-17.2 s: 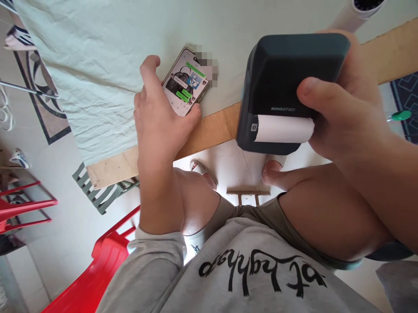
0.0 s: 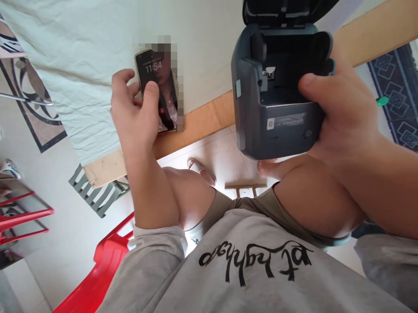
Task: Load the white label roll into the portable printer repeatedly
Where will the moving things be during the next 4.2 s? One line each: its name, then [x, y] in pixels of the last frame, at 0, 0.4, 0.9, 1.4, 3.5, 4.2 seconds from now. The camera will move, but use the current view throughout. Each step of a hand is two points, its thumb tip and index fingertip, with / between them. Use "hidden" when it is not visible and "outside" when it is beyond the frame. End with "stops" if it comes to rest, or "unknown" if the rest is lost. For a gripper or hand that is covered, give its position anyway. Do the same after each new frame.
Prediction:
black portable label printer: [281, 91] [283, 88] [284, 87] [286, 85] stops
left hand: [151, 89]/[138, 74] [136, 105]/[129, 90] [149, 107]/[141, 92] [159, 110]/[138, 92] [130, 103]/[133, 99] [177, 140]/[142, 88]
right hand: [290, 74]/[276, 51] [289, 79]/[276, 48] [289, 80]/[278, 43] stops

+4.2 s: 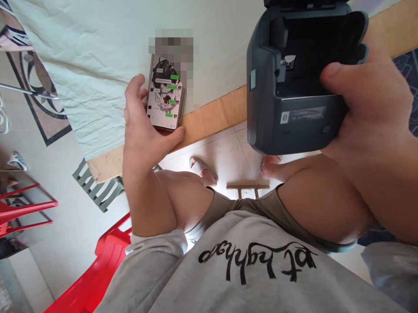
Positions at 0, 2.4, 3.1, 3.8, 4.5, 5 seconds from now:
black portable label printer: [302, 78] [252, 119] [248, 116] [244, 117] [247, 114] [250, 116]
white label roll with wide black core: hidden [268, 94] [247, 122] [244, 152] [246, 149] [254, 123]
left hand: [182, 136]/[149, 81] [240, 113]/[225, 73] [240, 125]/[222, 70] [237, 117]/[227, 81] [214, 105]/[222, 79] [221, 97]/[229, 96]
right hand: [306, 75]/[297, 34] [271, 99]/[267, 80] [310, 80]/[274, 40] [245, 132]/[237, 75] [261, 138]/[248, 68] [315, 82]/[309, 13]

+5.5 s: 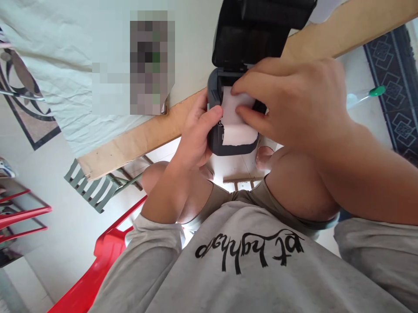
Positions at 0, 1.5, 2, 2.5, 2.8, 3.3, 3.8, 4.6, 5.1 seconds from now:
white label roll with wide black core: [238, 109] [279, 23] stops
white label roll with narrow core: [327, 9] hidden hidden [241, 83] [233, 101] [226, 109] [237, 134] [235, 129] [227, 130]
left hand: [223, 97]/[226, 93] [209, 91]/[220, 95] [208, 88]/[223, 94] [216, 90]/[222, 92] [218, 93]/[221, 96] [234, 115]/[218, 97] [227, 124]/[216, 72] [200, 89]/[214, 89] [203, 97]/[211, 96]

